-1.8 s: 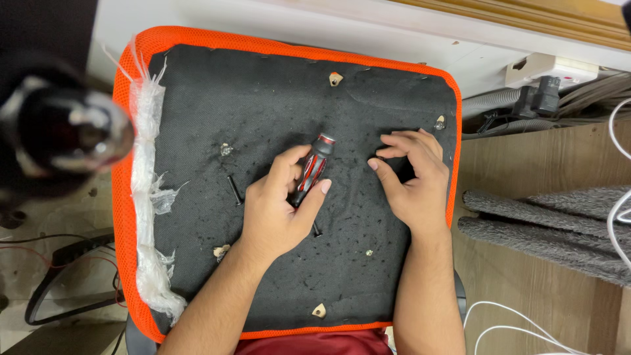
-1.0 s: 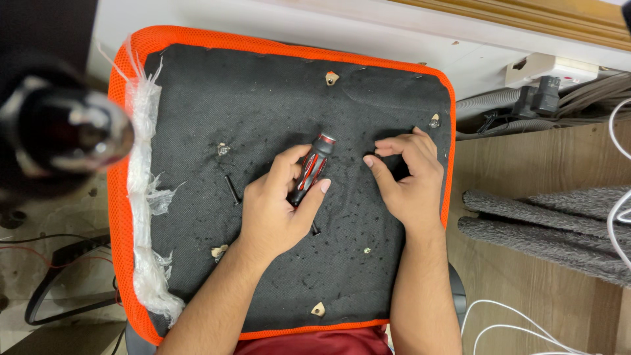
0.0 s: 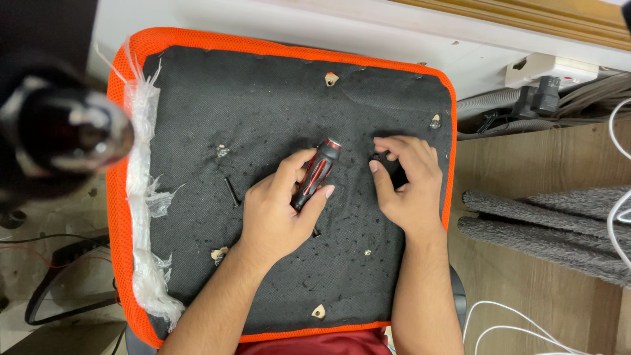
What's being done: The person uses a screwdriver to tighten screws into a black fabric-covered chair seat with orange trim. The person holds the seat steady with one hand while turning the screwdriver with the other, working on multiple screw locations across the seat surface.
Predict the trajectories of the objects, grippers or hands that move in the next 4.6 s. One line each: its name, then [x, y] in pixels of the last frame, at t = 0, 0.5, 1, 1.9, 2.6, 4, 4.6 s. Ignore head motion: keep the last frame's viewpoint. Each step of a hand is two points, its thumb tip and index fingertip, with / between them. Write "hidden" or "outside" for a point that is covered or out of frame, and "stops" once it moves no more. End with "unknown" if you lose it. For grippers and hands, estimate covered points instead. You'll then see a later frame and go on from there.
right hand: [374, 165]/[377, 146] [365, 163]/[390, 134] [364, 156]/[375, 139] [369, 155]/[381, 141] [370, 158]/[381, 140] [369, 160]/[385, 130] [366, 160]/[377, 141]

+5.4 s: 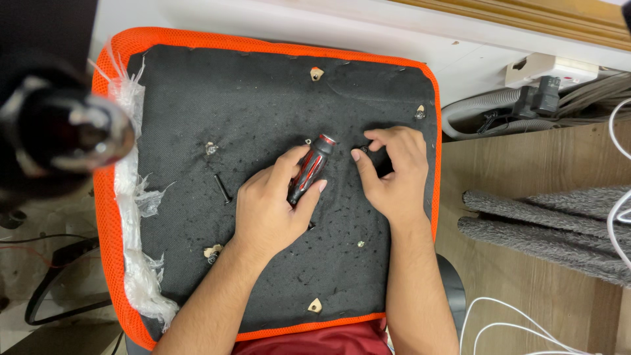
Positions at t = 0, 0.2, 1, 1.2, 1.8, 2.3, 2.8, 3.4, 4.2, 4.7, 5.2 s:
red and black screwdriver: [309, 175] [307, 175] [309, 174] [309, 175] [309, 175] [306, 175] [297, 169] [251, 161] [475, 134] [455, 141] [423, 153]
left hand: [322, 182]/[305, 148] [323, 182]/[306, 148] [324, 183]/[307, 149] [323, 183]/[306, 149] [323, 183]/[306, 149] [323, 182]/[305, 149] [310, 175]/[293, 142] [271, 172]/[239, 151] [308, 174]/[302, 151] [323, 186]/[314, 147] [323, 186]/[314, 150]
right hand: [358, 152]/[367, 137] [355, 146]/[358, 139] [361, 151]/[367, 127] [365, 146]/[373, 124] [359, 149]/[366, 134] [361, 156]/[367, 136] [351, 155]/[365, 137] [284, 226]/[278, 188] [398, 146]/[408, 132] [390, 148]/[394, 140] [370, 149]/[380, 149]

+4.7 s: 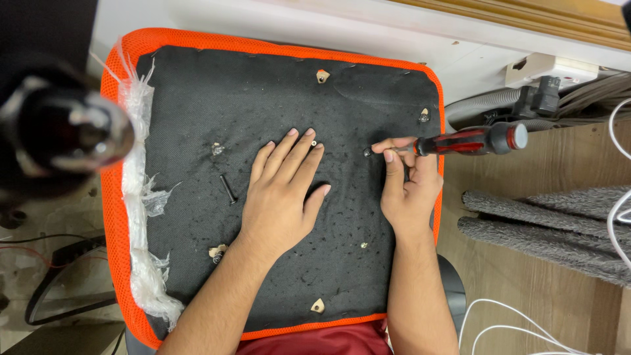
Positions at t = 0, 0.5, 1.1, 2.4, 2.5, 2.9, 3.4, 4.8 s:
red and black screwdriver: [458, 143] [426, 155] [417, 147] [419, 138] [420, 138] [424, 154] [412, 145] [391, 133]
right hand: [393, 149]/[397, 141] [373, 150]/[383, 150] [368, 145]/[373, 145] [370, 145]/[378, 148] [371, 145]/[380, 148] [374, 148]/[375, 143] [372, 146]/[372, 138] [365, 148]/[362, 142]

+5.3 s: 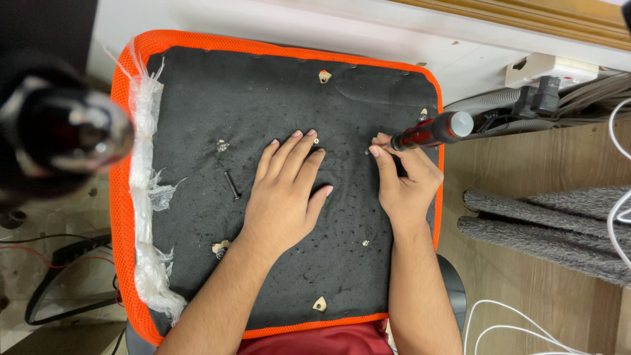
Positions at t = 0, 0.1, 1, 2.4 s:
red and black screwdriver: [421, 135] [423, 135] [424, 140] [426, 150]

